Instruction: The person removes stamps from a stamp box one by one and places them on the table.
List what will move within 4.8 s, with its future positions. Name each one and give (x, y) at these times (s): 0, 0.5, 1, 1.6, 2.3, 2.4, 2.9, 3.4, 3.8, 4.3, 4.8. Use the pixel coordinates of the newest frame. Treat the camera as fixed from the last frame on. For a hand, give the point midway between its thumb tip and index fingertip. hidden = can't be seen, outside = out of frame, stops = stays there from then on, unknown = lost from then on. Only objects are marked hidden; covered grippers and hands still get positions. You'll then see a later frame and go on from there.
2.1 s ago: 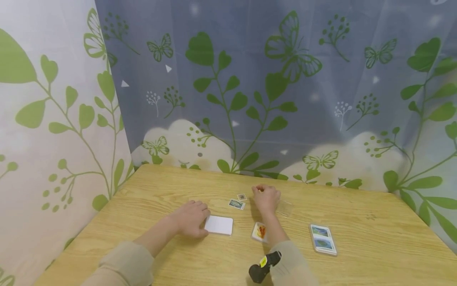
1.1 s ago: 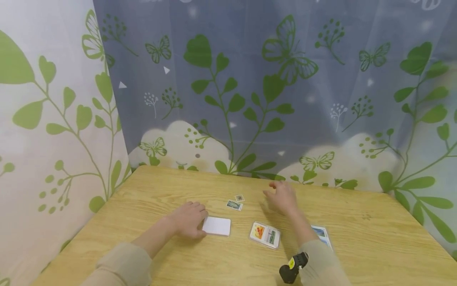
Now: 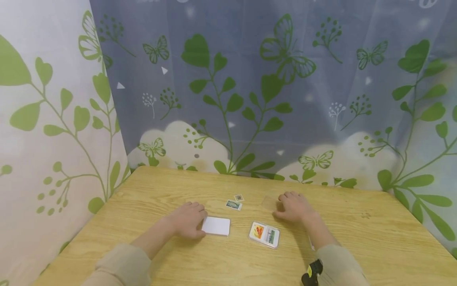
clear plastic box lid: (272, 205) (272, 205) (272, 204) (261, 202) (240, 210) (236, 211) (224, 219) (217, 224) stops
right hand: (274, 202) (274, 203) (274, 202) (264, 200) (245, 206) (242, 208) (232, 214) (224, 220) stops

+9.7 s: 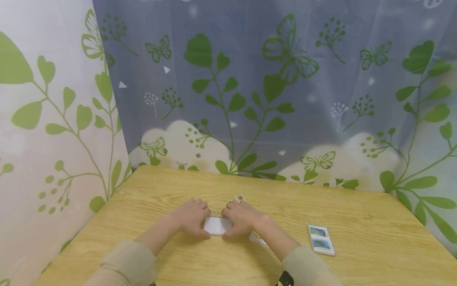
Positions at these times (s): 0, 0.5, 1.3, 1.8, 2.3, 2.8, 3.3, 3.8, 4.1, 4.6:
left hand: (211, 222) (211, 222) (210, 222) (210, 222) (208, 221) (209, 218) (218, 215) (229, 215) (237, 217) (245, 218)
right hand: (223, 222) (223, 223) (225, 223) (225, 224) (224, 223) (222, 221) (235, 211) (251, 205) (260, 201) (266, 203)

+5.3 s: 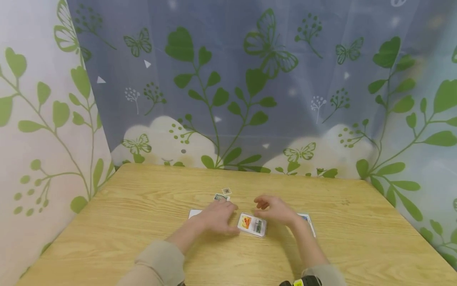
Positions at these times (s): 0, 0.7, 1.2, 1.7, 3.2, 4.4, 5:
right hand: (252, 204) (251, 213) (250, 220) stops

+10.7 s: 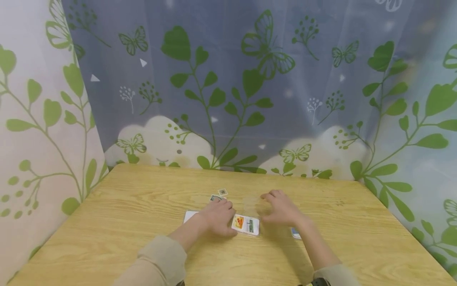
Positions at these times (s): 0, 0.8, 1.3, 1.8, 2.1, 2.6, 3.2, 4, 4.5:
right hand: (260, 205) (268, 198) (267, 201) (268, 195) (265, 195) (256, 199) (251, 205) (249, 213) (249, 215)

